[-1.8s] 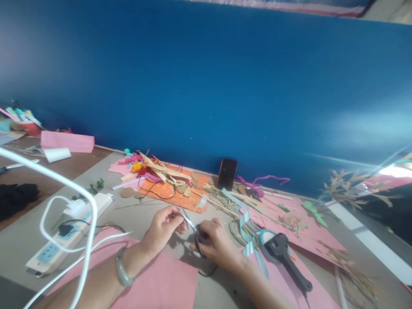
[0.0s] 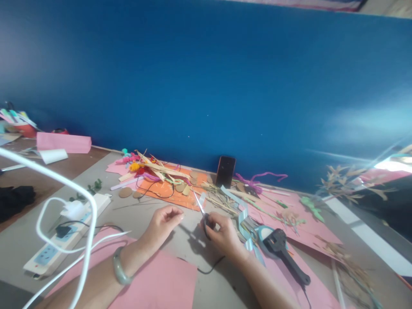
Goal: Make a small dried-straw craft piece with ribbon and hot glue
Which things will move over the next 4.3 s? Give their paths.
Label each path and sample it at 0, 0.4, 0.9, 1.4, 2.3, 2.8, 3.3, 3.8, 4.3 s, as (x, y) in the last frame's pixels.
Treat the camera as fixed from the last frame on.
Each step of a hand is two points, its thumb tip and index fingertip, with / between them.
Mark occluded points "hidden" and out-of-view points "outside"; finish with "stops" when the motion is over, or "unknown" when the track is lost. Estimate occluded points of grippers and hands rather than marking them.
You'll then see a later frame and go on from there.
black-handled scissors: (205, 216) (204, 227) (201, 230) (201, 230) (201, 230) (201, 231) (202, 228) (211, 221) (200, 224)
small dried straw piece: (180, 214) (178, 216) (175, 220) (177, 221) (177, 219) (179, 217) (178, 215) (180, 215) (189, 229)
left hand: (183, 216)/(183, 218) (183, 217)/(182, 217) (183, 224)/(183, 222) (184, 225)/(186, 225) (183, 225)/(184, 224) (183, 223)/(182, 223) (184, 219)/(183, 221) (184, 215)/(184, 221) (191, 225)/(190, 232)
right hand: (203, 223)/(211, 232) (203, 242)/(212, 234) (204, 244)/(214, 238) (206, 245)/(215, 240) (203, 245)/(216, 240) (209, 237)/(215, 238) (207, 232)/(215, 238) (203, 223)/(205, 226) (197, 233)/(200, 238)

